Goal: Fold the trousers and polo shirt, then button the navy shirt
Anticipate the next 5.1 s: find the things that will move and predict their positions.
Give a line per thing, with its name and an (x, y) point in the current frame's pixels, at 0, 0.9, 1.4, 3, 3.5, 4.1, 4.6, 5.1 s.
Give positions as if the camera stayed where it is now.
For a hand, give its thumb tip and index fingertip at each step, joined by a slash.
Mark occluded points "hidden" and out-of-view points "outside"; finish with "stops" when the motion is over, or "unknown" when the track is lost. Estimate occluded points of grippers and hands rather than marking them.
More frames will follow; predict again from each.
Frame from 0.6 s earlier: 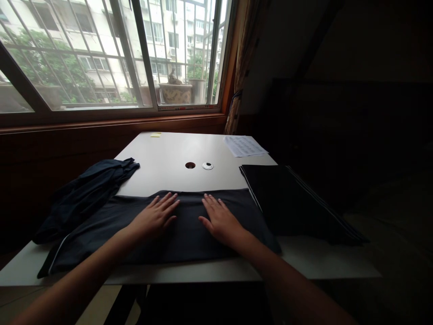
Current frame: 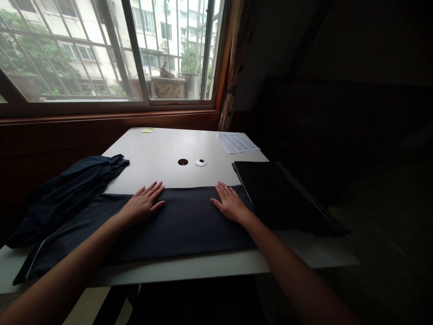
dark grey polo shirt with white trim: (168, 227) (168, 227) (168, 227) (167, 225) (166, 233) (182, 197) (185, 192) (185, 191)
left hand: (165, 203)/(166, 187) (121, 233)/(133, 214) (72, 261)/(99, 243) unknown
right hand: (213, 199)/(217, 186) (226, 204)/(222, 192) (263, 246)/(255, 244) (277, 236)/(270, 230) (297, 211)/(292, 206) (259, 159)/(263, 154) (242, 165)/(244, 160) (239, 172)/(238, 162)

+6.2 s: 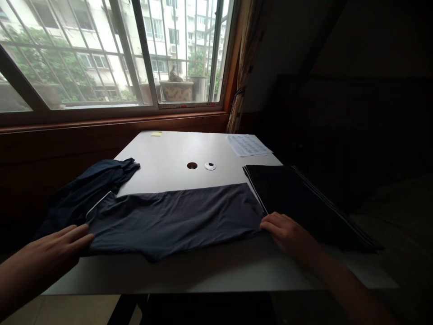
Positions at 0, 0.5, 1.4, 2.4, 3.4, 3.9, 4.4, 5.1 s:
dark grey polo shirt with white trim: (181, 220) (179, 234) (178, 234) (178, 234) (178, 234) (177, 235) (176, 233) (179, 233)
right hand: (275, 228)/(261, 231) (292, 255)/(267, 251) (231, 214)/(234, 197) (232, 199)/(237, 188) (236, 229)/(236, 208) (236, 230)/(236, 209) (236, 230)/(235, 209) (246, 243)/(242, 219)

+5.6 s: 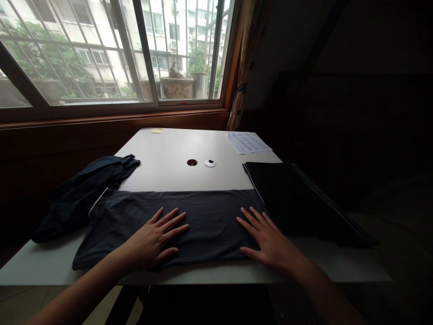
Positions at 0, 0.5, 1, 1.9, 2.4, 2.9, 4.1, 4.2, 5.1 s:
dark grey polo shirt with white trim: (179, 227) (179, 227) (179, 227) (179, 227) (177, 228) (159, 225) (204, 225) stops
right hand: (242, 248)/(237, 218) (204, 244)/(201, 217) (236, 234)/(234, 212) (280, 245)/(285, 241) (270, 231)/(273, 231) (158, 252)/(146, 248) (254, 202)/(251, 199) (242, 222)/(242, 221) (243, 255)/(240, 256)

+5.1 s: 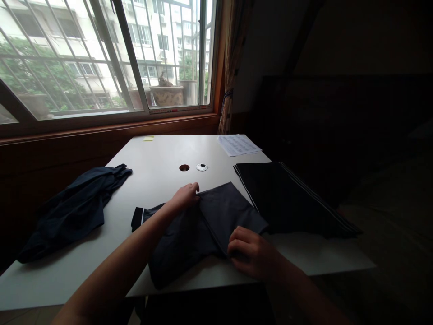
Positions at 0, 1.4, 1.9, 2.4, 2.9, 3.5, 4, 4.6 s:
dark grey polo shirt with white trim: (200, 229) (177, 233) (177, 234) (178, 232) (179, 235) stops
left hand: (198, 199)/(200, 193) (139, 203)/(138, 199) (168, 231)/(177, 217) (158, 277)/(165, 277) (164, 278)/(165, 282) (183, 219)/(183, 201) (165, 216)/(163, 202) (146, 216)/(146, 206)
right hand: (234, 256)/(231, 257) (117, 305)/(129, 298) (222, 253)/(217, 242) (241, 247)/(229, 249) (238, 257)/(234, 259) (198, 209)/(200, 193) (221, 209)/(222, 197) (231, 227)/(225, 213)

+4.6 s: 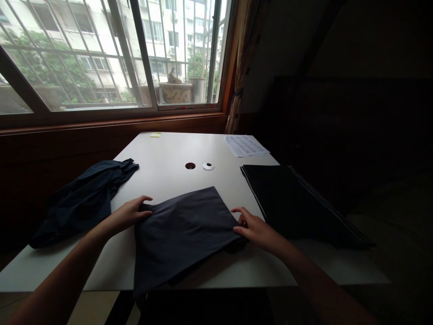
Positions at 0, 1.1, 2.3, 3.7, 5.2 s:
dark grey polo shirt with white trim: (187, 233) (203, 235) (202, 231) (202, 227) (197, 207)
left hand: (152, 211)/(152, 201) (204, 184)/(204, 180) (203, 187)/(202, 177) (213, 214)/(212, 197) (182, 207)/(189, 197)
right hand: (236, 228)/(231, 214) (249, 201)/(241, 199) (218, 194)/(223, 184) (228, 197)/(229, 184) (218, 193)/(220, 183)

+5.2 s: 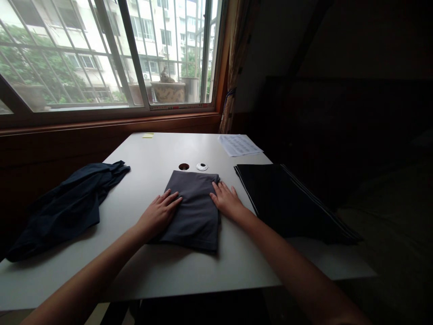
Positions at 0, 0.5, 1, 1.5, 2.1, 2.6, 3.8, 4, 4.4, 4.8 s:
left hand: (176, 209)/(183, 199) (157, 223)/(160, 205) (149, 226)/(148, 212) (150, 214)/(150, 203) (155, 242)/(161, 235) (181, 204)/(184, 193) (178, 204)/(179, 190) (177, 204)/(179, 191) (184, 220)/(189, 204) (179, 244)/(185, 221)
right hand: (212, 194)/(214, 183) (209, 228)/(205, 215) (217, 240)/(214, 242) (232, 212)/(225, 210) (229, 248)/(224, 250) (211, 195)/(205, 189) (183, 206)/(187, 190) (185, 217)/(188, 199) (192, 246)/(189, 218) (198, 253)/(197, 222)

